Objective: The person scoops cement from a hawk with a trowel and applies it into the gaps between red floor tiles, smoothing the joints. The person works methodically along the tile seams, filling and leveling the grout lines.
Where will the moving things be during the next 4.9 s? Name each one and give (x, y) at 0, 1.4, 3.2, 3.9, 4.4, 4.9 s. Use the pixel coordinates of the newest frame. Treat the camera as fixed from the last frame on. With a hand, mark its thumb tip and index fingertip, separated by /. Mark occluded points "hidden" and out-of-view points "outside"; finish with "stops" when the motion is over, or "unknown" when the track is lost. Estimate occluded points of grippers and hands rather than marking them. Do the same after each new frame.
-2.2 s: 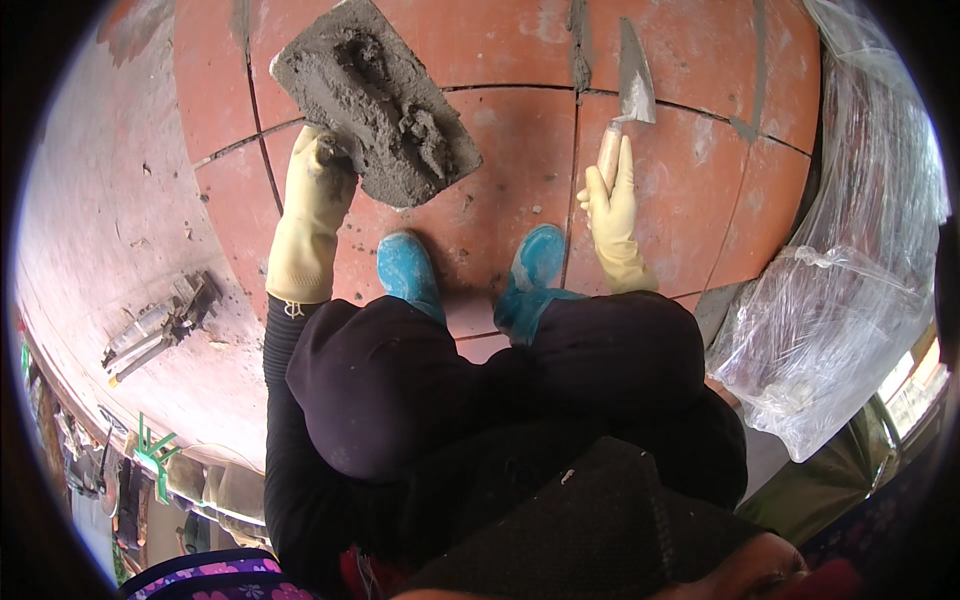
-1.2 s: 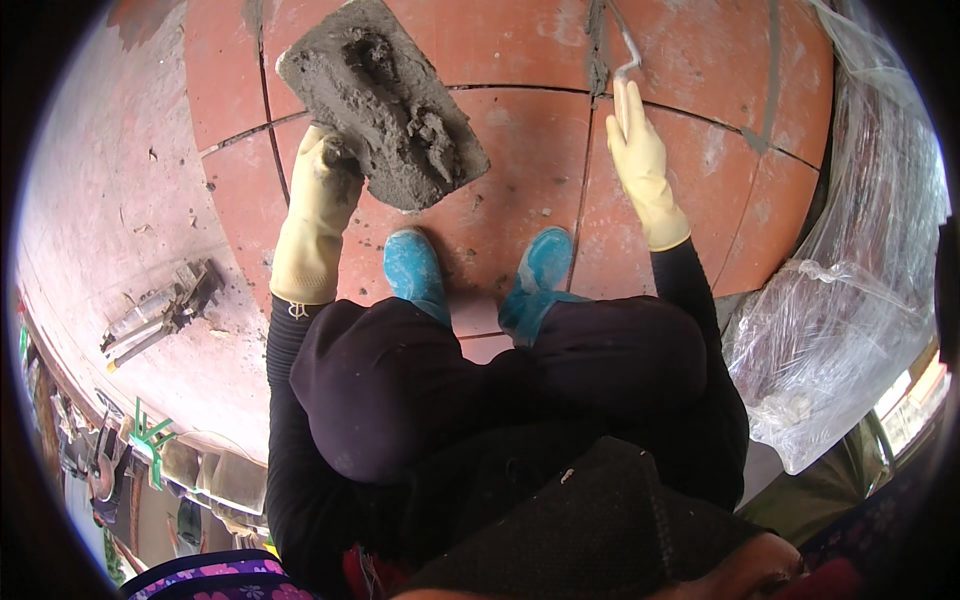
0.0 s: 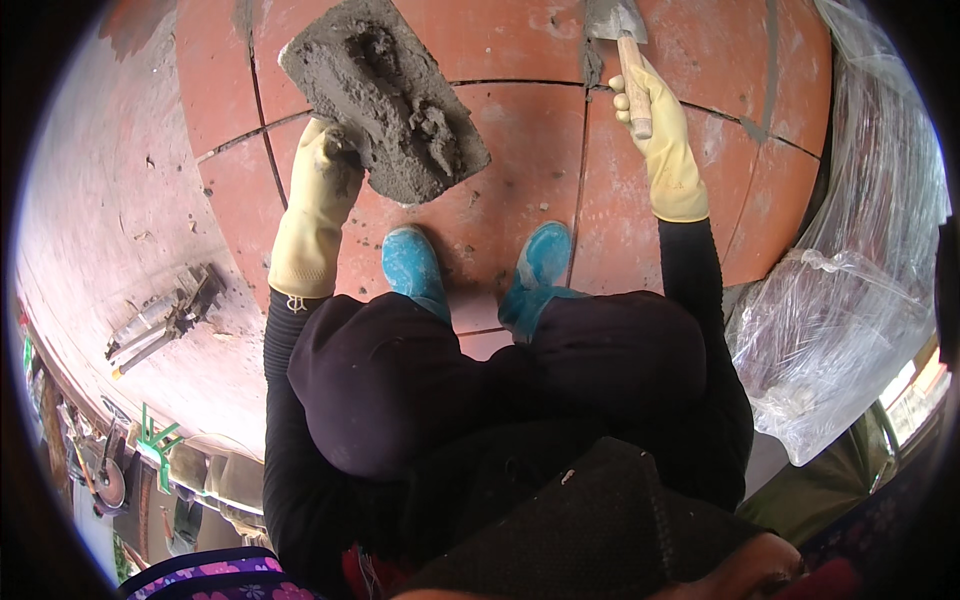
pointed trowel with wooden handle: (614, 15) (618, 47) (602, 181) (597, 139) (623, 134) (660, 121)
left hand: (356, 134)/(362, 115) (357, 133)/(352, 119) (350, 144)/(349, 137) (349, 153)/(352, 147) (350, 145)/(346, 134) (345, 151)/(345, 135)
right hand: (634, 68)/(625, 50) (656, 96)/(652, 83) (624, 233)/(631, 209) (625, 202)/(623, 185) (680, 187)/(676, 162) (722, 147)/(709, 138)

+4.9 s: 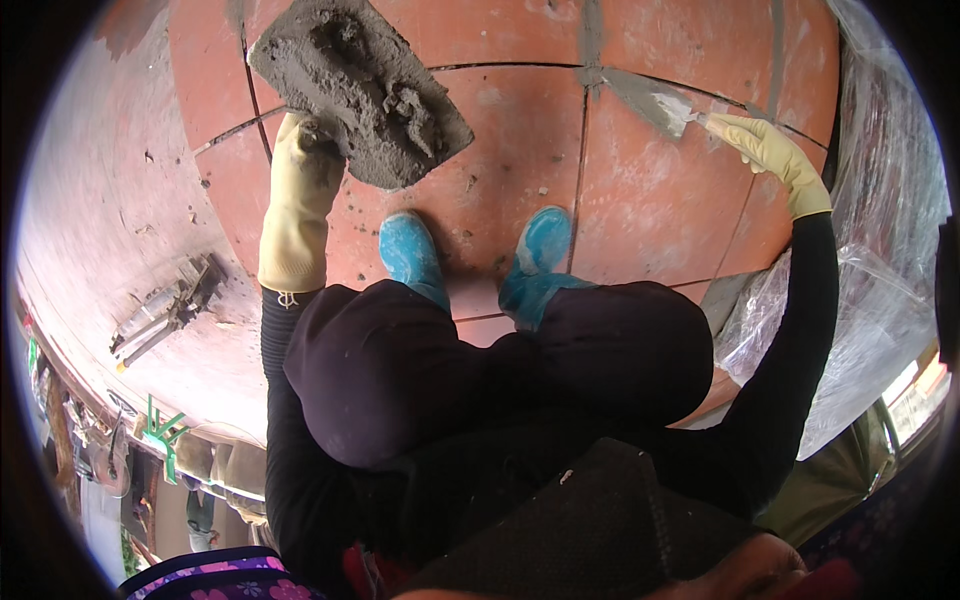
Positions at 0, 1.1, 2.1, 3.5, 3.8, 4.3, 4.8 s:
pointed trowel with wooden handle: (660, 105) hidden (611, 5) outside outside (632, 26) hidden
left hand: (335, 140)/(334, 125) (326, 117)/(329, 115) (347, 125)/(353, 108) (350, 140)/(358, 124) (348, 126)/(355, 112) (343, 136)/(347, 121) (337, 145)/(341, 134)
right hand: (723, 132)/(711, 124) outside (654, 38)/(658, 39) outside (640, 39)/(647, 31) (681, 81)/(680, 65) outside

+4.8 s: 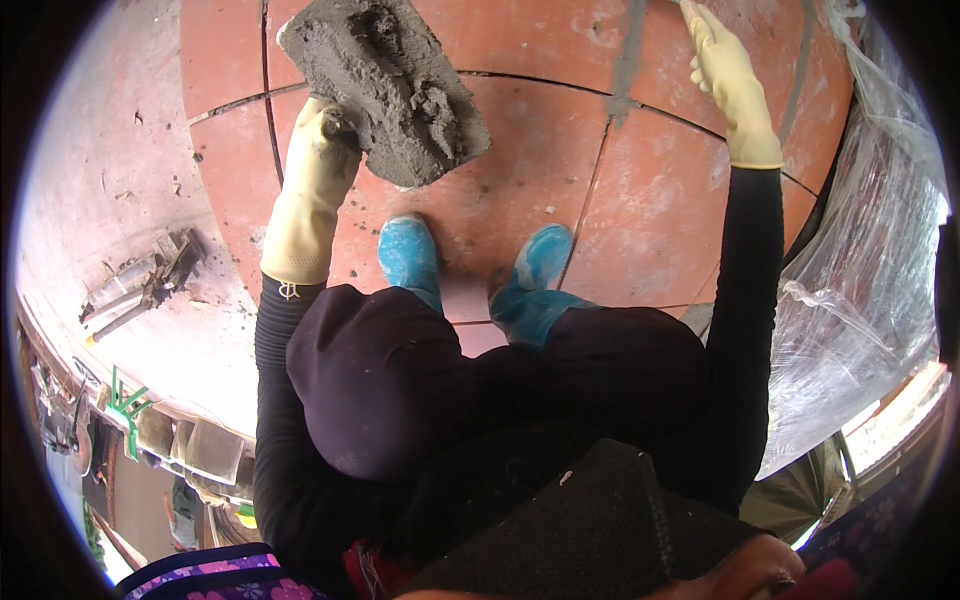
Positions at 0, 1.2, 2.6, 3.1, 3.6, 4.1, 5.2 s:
rectangular hawk loaded with cement: (384, 85) (398, 75) (406, 77) (393, 78) (403, 81) (396, 71) (387, 80)
pointed trowel with wooden handle: hidden (714, 54) (649, 59) (633, 136) hidden hidden (669, 11)
left hand: (352, 133)/(361, 122) (358, 117)/(362, 110) (363, 128)/(374, 115) (359, 121)/(362, 99) (361, 111)/(364, 105) (357, 103)/(363, 95) (355, 113)/(358, 103)
right hand: (688, 4)/(690, 10) (717, 21)/(708, 17) (676, 106)/(677, 103) (671, 190)/(671, 177) outside outside (694, 60)/(700, 36)

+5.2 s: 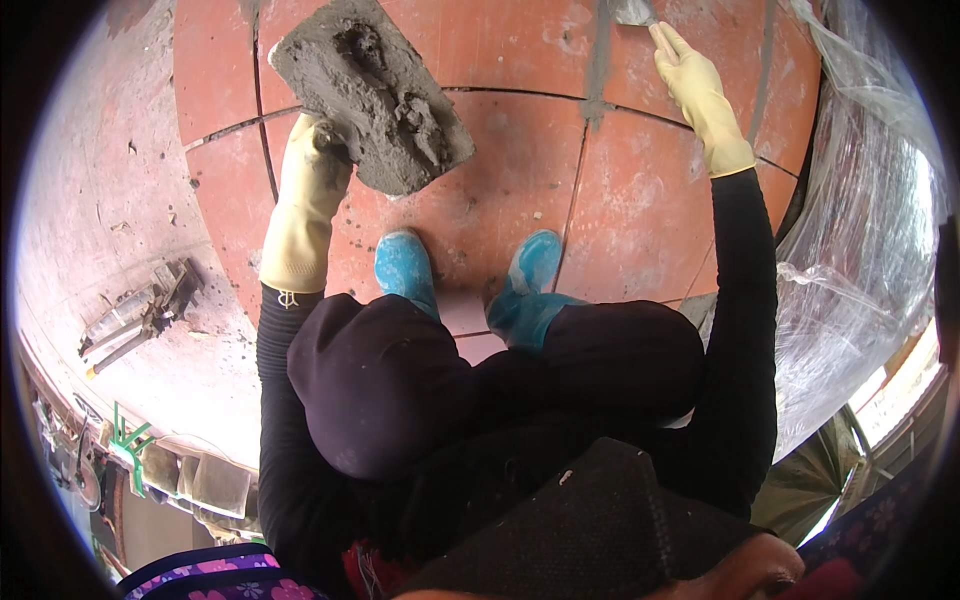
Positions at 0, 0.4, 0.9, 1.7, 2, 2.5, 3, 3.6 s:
pointed trowel with wooden handle: (631, 9) (627, 13) (625, 29) (619, 65) (619, 80) (617, 99) (612, 124) (604, 147)
right hand: (659, 53)/(664, 29) (657, 66)/(664, 41) (654, 86)/(660, 57) (647, 130)/(651, 96) (643, 147)/(649, 111) (638, 170)/(644, 132) (629, 196)/(638, 157) (616, 220)/(626, 184)

